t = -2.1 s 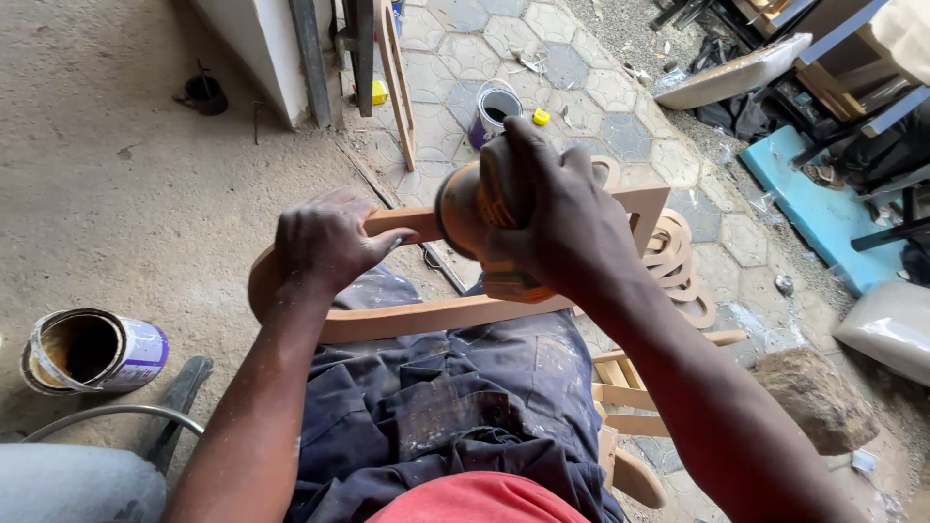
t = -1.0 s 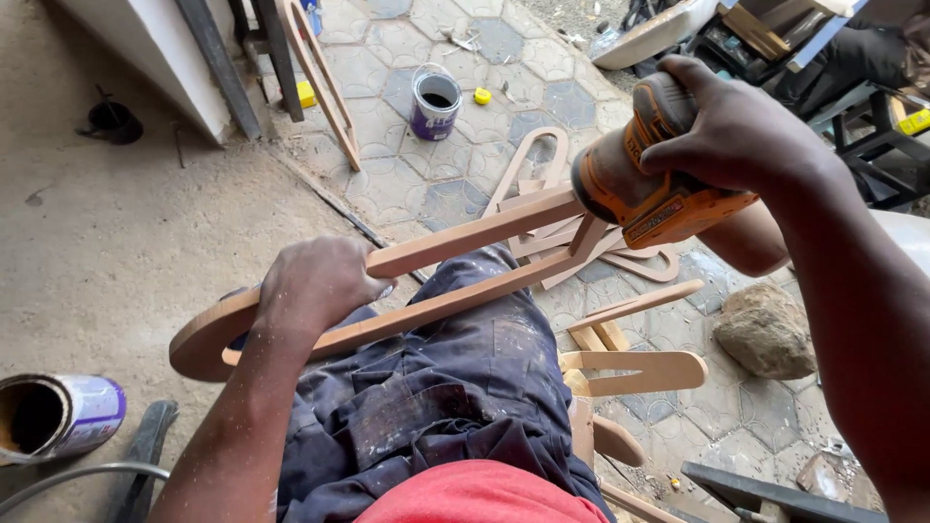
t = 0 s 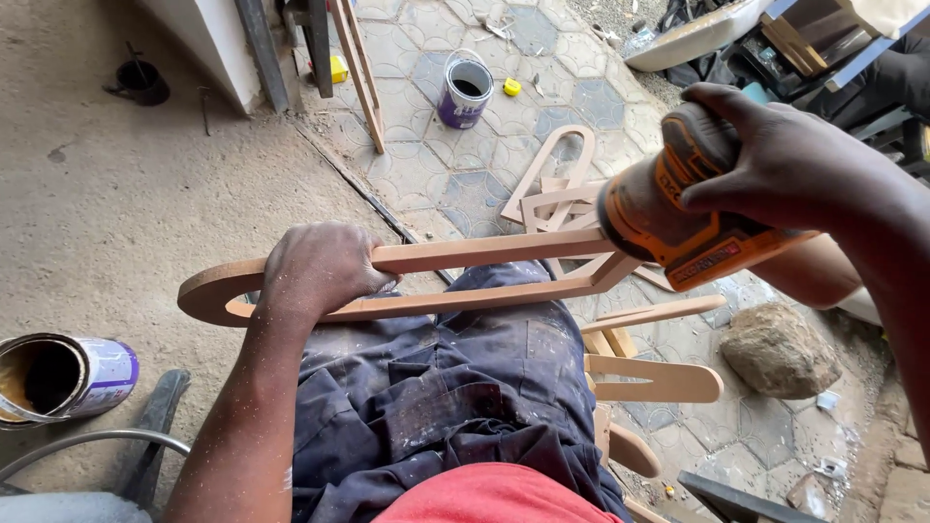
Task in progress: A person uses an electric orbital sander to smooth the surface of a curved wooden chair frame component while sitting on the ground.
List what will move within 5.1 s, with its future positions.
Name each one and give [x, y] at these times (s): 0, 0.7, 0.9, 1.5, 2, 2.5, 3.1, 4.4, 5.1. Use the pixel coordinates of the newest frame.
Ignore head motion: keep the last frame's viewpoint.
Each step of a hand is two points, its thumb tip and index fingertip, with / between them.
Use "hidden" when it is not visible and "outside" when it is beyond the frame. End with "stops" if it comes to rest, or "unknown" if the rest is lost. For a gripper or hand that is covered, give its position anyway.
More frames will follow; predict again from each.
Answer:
orange orbital sander: [680, 211] [633, 212] [663, 216] [735, 210] [646, 238] [688, 215] [565, 235] [505, 211] [572, 199]
arched wooden frame piece: [421, 279] [418, 279] [422, 279] [431, 278] [435, 273] [433, 272] [426, 269] [432, 280] [480, 268]
left hand: [393, 280]/[362, 268] [394, 282]/[361, 272] [392, 284]/[367, 269] [399, 283]/[363, 266] [396, 271]/[358, 258] [397, 271]/[363, 258] [396, 269]/[365, 253] [311, 284]/[263, 246] [397, 266]/[337, 262]
right hand: [703, 207]/[694, 91] [653, 216]/[632, 93] [684, 222]/[670, 97] [749, 217]/[761, 100] [672, 249]/[642, 131] [700, 212]/[701, 90] [560, 226]/[540, 104] [500, 192]/[460, 93] [567, 178]/[544, 98]

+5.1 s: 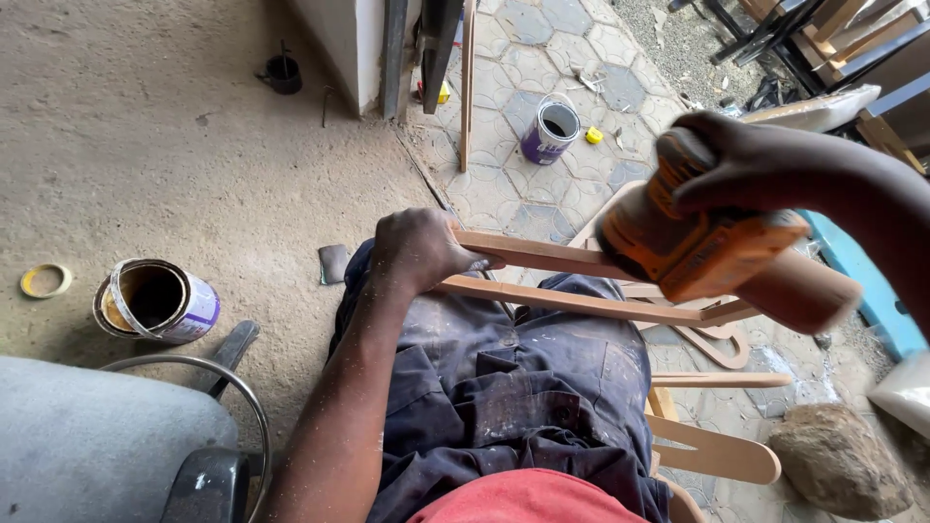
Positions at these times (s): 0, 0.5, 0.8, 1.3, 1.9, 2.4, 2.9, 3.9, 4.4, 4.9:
orange orbital sander: [683, 230] [597, 206] [715, 223] [477, 210] [728, 231] [579, 210] [617, 216] [547, 210] [640, 230] [561, 217]
arched wooden frame piece: [574, 279] [547, 274] [572, 267] [566, 290] [575, 266] [545, 275] [553, 266] [544, 276] [559, 261] [551, 276]
left hand: [498, 262]/[443, 248] [475, 233]/[434, 245] [434, 198]/[434, 246] [437, 225]/[431, 243] [428, 205]/[430, 256] [416, 208]/[420, 255] [417, 209]/[424, 251] [420, 212]/[424, 258] [426, 208]/[424, 244] [426, 226]/[420, 238]
right hand: [686, 208]/[672, 137] [600, 191]/[587, 95] [720, 222]/[754, 125] [481, 222]/[470, 83] [733, 224]/[782, 133] [579, 195]/[572, 97] [630, 207]/[622, 101] [570, 214]/[542, 104] [661, 235]/[648, 124] [586, 223]/[557, 113]

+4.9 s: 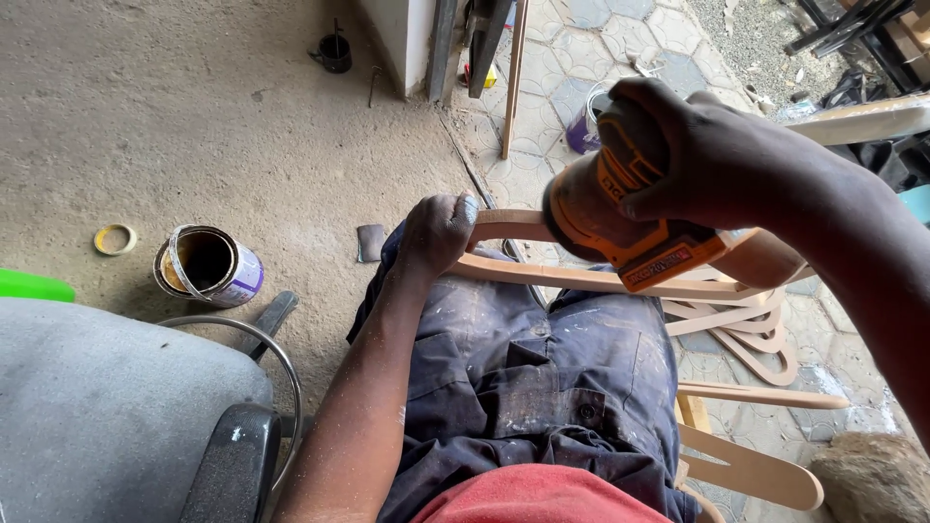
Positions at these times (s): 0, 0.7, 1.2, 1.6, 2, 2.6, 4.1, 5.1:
orange orbital sander: [618, 206] [736, 224] [598, 233] [750, 249] [679, 236] [779, 255] [610, 200] [676, 233]
arched wooden frame piece: [596, 269] [620, 254] [494, 264] [622, 270] [585, 262] [644, 257] [567, 256] [574, 266]
left hand: [470, 210]/[463, 222] [465, 191]/[468, 234] [464, 228]/[456, 265] [472, 215]/[480, 241] [472, 208]/[475, 246] [470, 205]/[477, 248] [462, 204]/[471, 239] [473, 227]/[481, 255]
right hand: [645, 214]/[622, 96] [745, 216]/[766, 114] [572, 224]/[554, 141] [760, 243]/[780, 139] [690, 236]/[690, 118] [791, 258]/[837, 148] [603, 185]/[626, 61] [671, 199]/[657, 134]

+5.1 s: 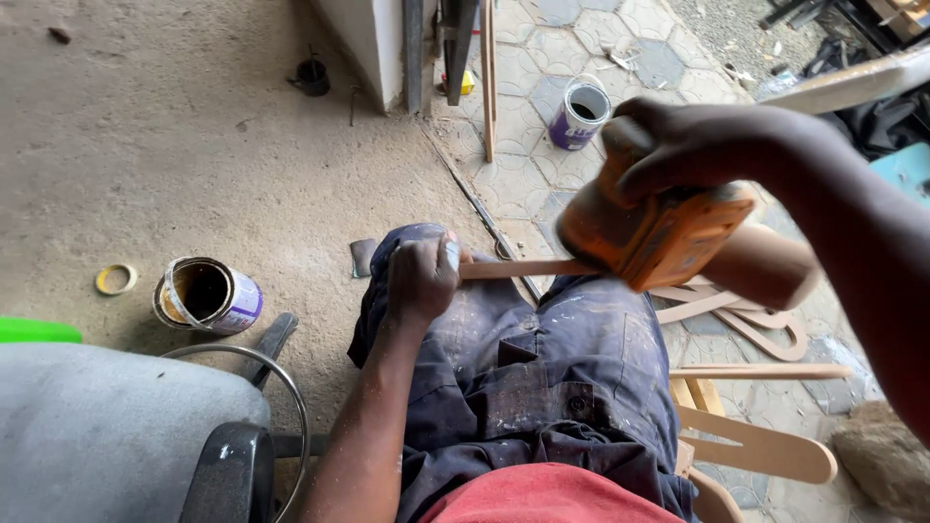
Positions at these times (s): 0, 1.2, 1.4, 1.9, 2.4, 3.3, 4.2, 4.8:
orange orbital sander: [647, 225] [598, 213] [562, 214] [541, 221] [728, 216] [695, 210] [507, 214] [733, 238]
arched wooden frame piece: [552, 267] [529, 251] [504, 254] [482, 256] [604, 244] [593, 236] [652, 225] [597, 256]
left hand: [448, 238]/[461, 264] [436, 215]/[446, 255] [439, 219]/[446, 253] [446, 233]/[444, 239] [448, 216]/[455, 254] [438, 200]/[451, 238] [440, 207]/[449, 242] [455, 234]/[457, 278]
right hand: [636, 193]/[619, 129] [612, 213]/[610, 96] [572, 223]/[564, 96] [549, 234]/[539, 96] [731, 209]/[758, 111] [690, 205]/[757, 105] [508, 241]/[539, 112] [737, 232]/[799, 142]

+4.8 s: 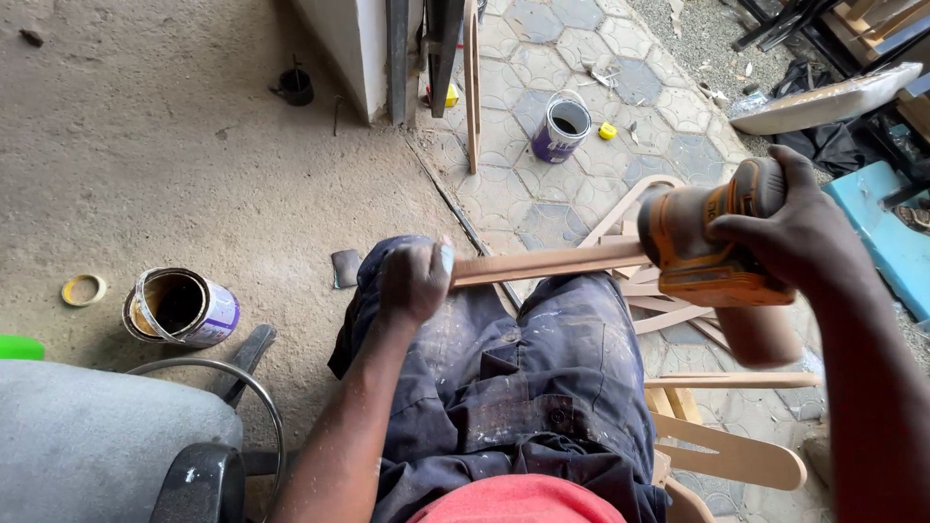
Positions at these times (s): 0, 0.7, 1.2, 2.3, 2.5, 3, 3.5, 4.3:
orange orbital sander: [712, 244] [558, 275] [643, 288] [617, 306] [585, 305] [589, 263] [631, 272] [581, 232]
arched wooden frame piece: [581, 261] [481, 298] [539, 286] [515, 288] [489, 288] [494, 276] [500, 217] [478, 202]
left hand: [442, 239]/[443, 282] [450, 273]/[457, 280] [457, 253]/[459, 271] [470, 307]/[467, 300] [469, 305]/[465, 297] [455, 292]/[459, 287] [464, 160]/[424, 203] [438, 160]/[418, 179]
right hand: [716, 238]/[774, 152] [569, 283]/[563, 169] [649, 294]/[685, 208] [616, 301]/[663, 234] [586, 317]/[628, 224] [585, 250]/[629, 180] [649, 272]/[690, 209] [596, 219]/[621, 192]

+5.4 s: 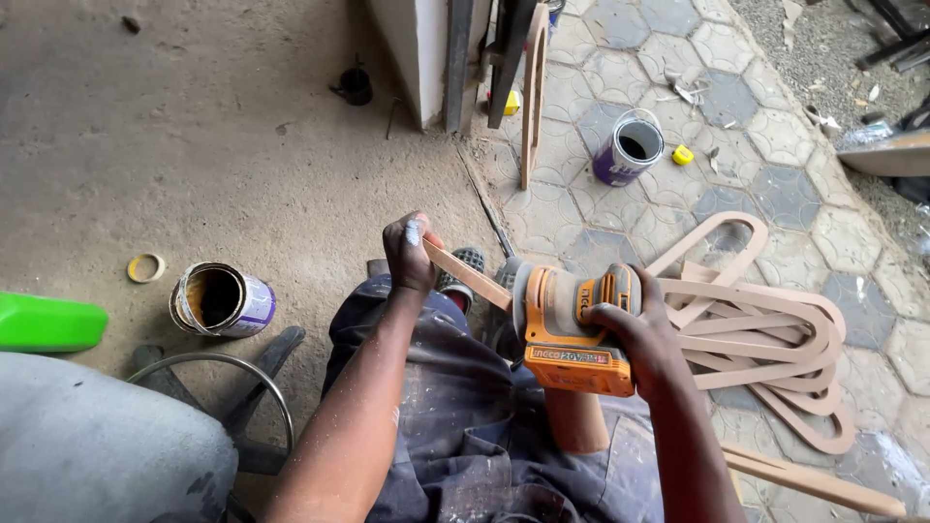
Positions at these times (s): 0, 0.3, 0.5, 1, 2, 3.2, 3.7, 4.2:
orange orbital sander: [574, 323] [513, 291] [565, 292] [571, 285] [524, 296] [574, 316] [486, 340] [579, 316]
arched wooden frame piece: [468, 276] [457, 228] [469, 261] [473, 263] [451, 282] [470, 297] [428, 296] [466, 310]
left hand: [424, 223]/[441, 249] [450, 225]/[447, 246] [425, 222]/[441, 244] [438, 230]/[451, 249] [437, 268]/[453, 276] [416, 286]/[437, 293] [422, 286]/[432, 309] [421, 289]/[440, 309]
right hand: [577, 310]/[618, 261] [517, 311]/[572, 201] [563, 287]/[629, 217] [571, 274]/[641, 214] [530, 304]/[597, 211] [576, 306]/[631, 240] [484, 366]/[541, 248] [592, 309]/[630, 267]

